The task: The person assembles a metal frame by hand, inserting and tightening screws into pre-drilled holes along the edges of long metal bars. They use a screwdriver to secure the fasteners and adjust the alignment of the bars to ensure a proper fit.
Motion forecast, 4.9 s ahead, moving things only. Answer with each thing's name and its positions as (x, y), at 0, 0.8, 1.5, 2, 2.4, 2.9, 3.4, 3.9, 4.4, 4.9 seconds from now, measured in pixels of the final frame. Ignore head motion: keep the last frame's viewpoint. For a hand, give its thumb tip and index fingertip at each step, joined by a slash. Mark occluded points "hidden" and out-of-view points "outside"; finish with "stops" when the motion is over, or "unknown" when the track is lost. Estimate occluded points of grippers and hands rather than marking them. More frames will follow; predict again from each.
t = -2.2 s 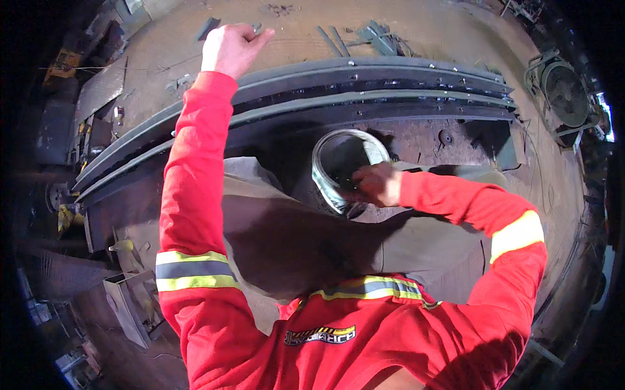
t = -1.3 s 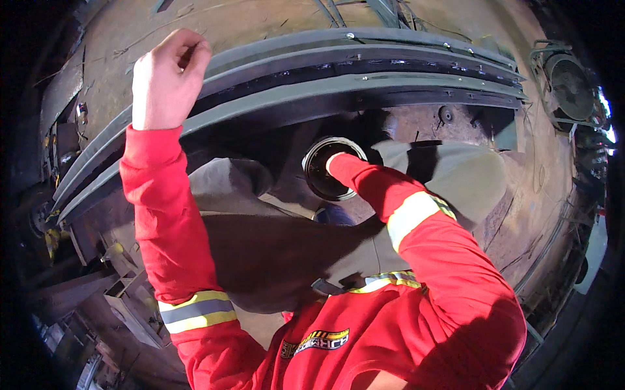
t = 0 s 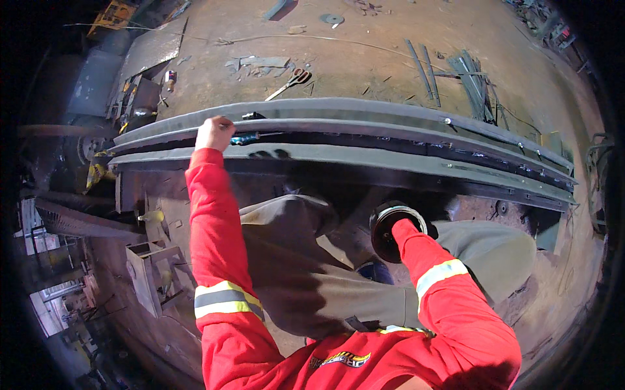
blue and white screwdriver: (250, 138) (232, 137) (201, 71) (317, 70) (319, 66) (322, 74) (346, 91) (370, 108) (367, 109) (363, 105)
left hand: (232, 126)/(229, 123) (230, 140)/(217, 133) (165, 59)/(183, 45) (293, 49)/(293, 50) (293, 42)/(297, 45) (317, 47)/(312, 46) (344, 60)/(336, 64) (372, 81)/(366, 83) (372, 83)/(364, 84) (365, 78)/(357, 82)
right hand: (389, 231)/(390, 225) (280, 158)/(278, 151) (503, 285)/(502, 283) (477, 313)/(475, 312) (475, 321)/(473, 321) (558, 220)/(561, 225) (398, 175)/(402, 165) (400, 175)/(402, 165) (395, 174)/(396, 164) (404, 175)/(405, 165)

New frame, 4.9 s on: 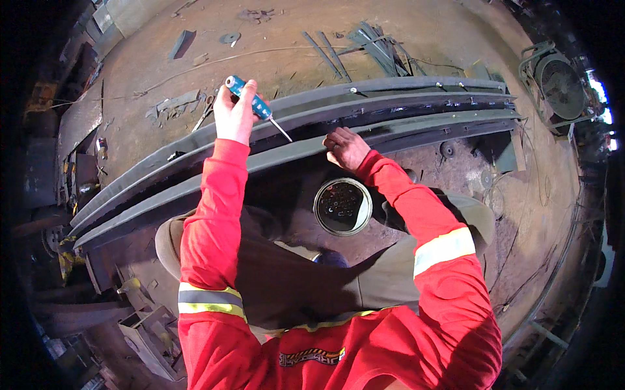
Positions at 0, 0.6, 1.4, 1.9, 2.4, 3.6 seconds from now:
blue and white screwdriver: (259, 106) (258, 111) (254, 112) (245, 113) (242, 113) (145, 138)
left hand: (253, 81)/(248, 88) (250, 85)/(246, 90) (246, 88)/(242, 94) (234, 89)/(231, 94) (231, 89)/(228, 95) (121, 122)/(126, 117)
right hand: (329, 156)/(327, 146) (338, 152)/(335, 142) (310, 162)/(308, 151) (338, 150)/(337, 142) (343, 149)/(342, 141) (339, 155)/(339, 145)

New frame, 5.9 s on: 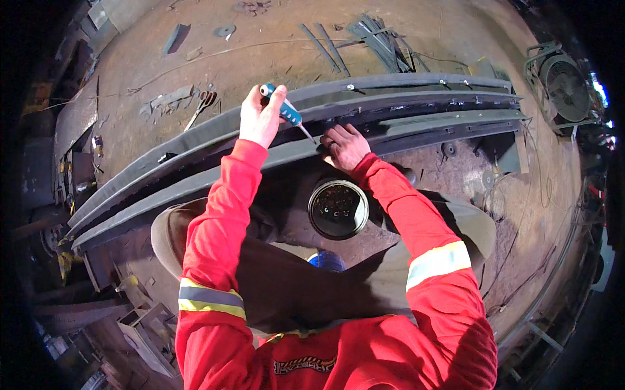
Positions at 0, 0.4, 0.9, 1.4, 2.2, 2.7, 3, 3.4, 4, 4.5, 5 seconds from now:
blue and white screwdriver: (289, 113) (287, 111) (287, 109) (297, 108) (307, 107) (310, 106) (311, 108) (312, 109) (310, 109) (317, 115) (313, 115)
left hand: (282, 86)/(278, 94) (278, 84)/(275, 91) (278, 83)/(274, 92) (293, 82)/(284, 82) (308, 82)/(298, 76) (312, 85)/(301, 74) (314, 86)/(305, 75) (316, 88)/(306, 74) (311, 87)/(300, 75) (322, 93)/(310, 81) (316, 93)/(302, 82)

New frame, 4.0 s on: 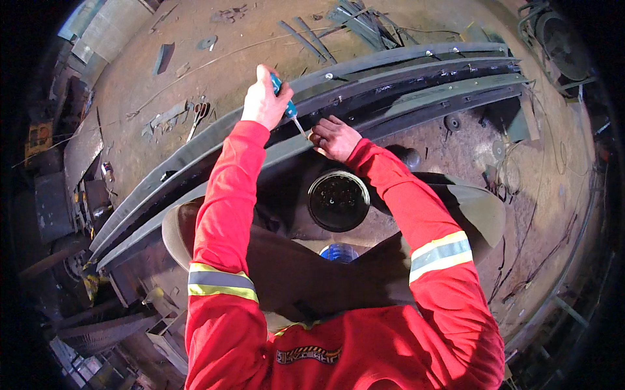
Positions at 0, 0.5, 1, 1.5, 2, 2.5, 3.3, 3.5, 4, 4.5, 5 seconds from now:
blue and white screwdriver: (289, 106) (296, 111) (292, 112) (292, 111) (299, 110) (305, 121) (299, 105) (297, 115) (299, 111) (290, 107) (285, 107)
left hand: (285, 85)/(272, 75) (297, 89)/(282, 79) (291, 90)/(274, 82) (295, 91)/(279, 82) (301, 89)/(284, 79) (300, 91)/(281, 79) (307, 102)/(291, 89) (301, 103)/(286, 91) (309, 121)/(304, 128) (303, 104)/(303, 116) (299, 104)/(298, 122)
right hand: (316, 146)/(316, 140) (318, 147)/(316, 140) (319, 148)/(313, 137) (319, 150)/(313, 137) (319, 147)/(314, 136) (318, 150)/(314, 135) (317, 151)/(320, 136) (314, 158)/(323, 153) (309, 146)/(310, 150) stops

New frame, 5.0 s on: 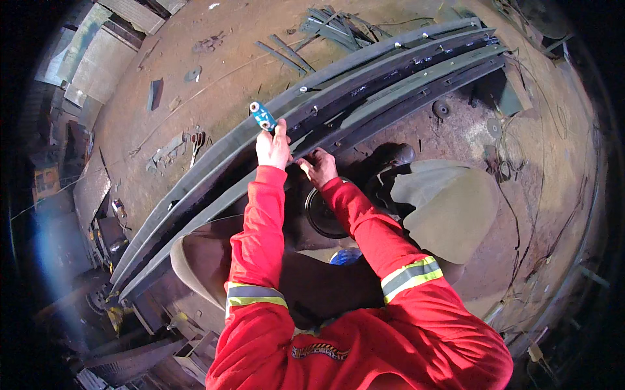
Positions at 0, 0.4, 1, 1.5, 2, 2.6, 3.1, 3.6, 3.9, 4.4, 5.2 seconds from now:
blue and white screwdriver: (269, 126) (261, 117) (131, 177) (138, 218) (126, 225) (138, 229) (141, 228) (134, 227) (131, 227) (131, 227) (131, 232)
small metal screw: hidden hidden hidden hidden hidden hidden (176, 212) (157, 206) (153, 205) (154, 206) (152, 210)
left hand: (281, 121)/(284, 137) (258, 112)/(261, 120) (137, 165)/(141, 164) (136, 206)/(146, 209) (122, 212)/(131, 212) (113, 222)/(113, 219) (124, 221)/(119, 223) (116, 232)/(117, 233) (114, 231)/(116, 233) (114, 232)/(115, 234) (114, 238)/(116, 239)
right hand: (295, 161)/(299, 158) (297, 160)/(300, 161) (305, 158)/(306, 157) (316, 148)/(308, 151) (284, 193)/(288, 204) (171, 226)/(183, 225) (178, 226)/(183, 219) (217, 214)/(217, 212) (215, 217)/(214, 215) (216, 219)/(211, 215) (225, 217)/(218, 211)

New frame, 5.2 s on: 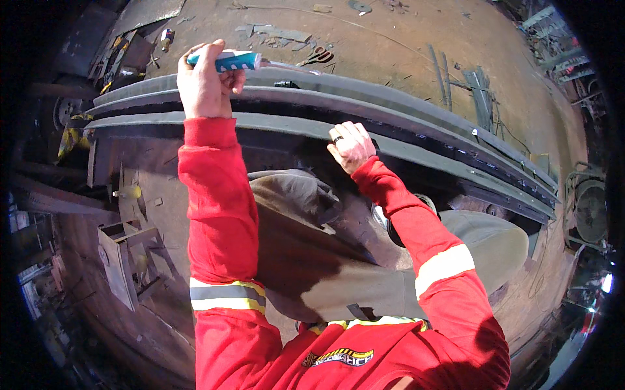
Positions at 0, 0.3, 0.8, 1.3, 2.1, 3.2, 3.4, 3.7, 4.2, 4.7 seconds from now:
blue and white screwdriver: (248, 61) (250, 61) (267, 74) (299, 91) (310, 94) (327, 96) (326, 98) (332, 101) stops
small metal screw: (315, 73) (317, 73) (315, 98) (322, 123) (328, 128) hidden hidden hidden hidden hidden
left hand: (219, 42)/(212, 47) (220, 41)/(210, 45) (254, 47)/(235, 47) (302, 70)/(284, 61) (312, 73)/(297, 62) (335, 80)/(329, 64) (335, 84)/(328, 63) (341, 90)/(335, 71) (337, 91)/(329, 70) (339, 91)/(330, 72)
right hand: (329, 148)/(333, 138) (327, 147)/(331, 137) (326, 146)/(328, 138) (325, 144)/(328, 132) (327, 144)/(332, 135) (325, 143)/(327, 140) (324, 145)/(325, 142) (328, 144)/(327, 140) (319, 166)/(321, 160) (320, 145)/(316, 142)

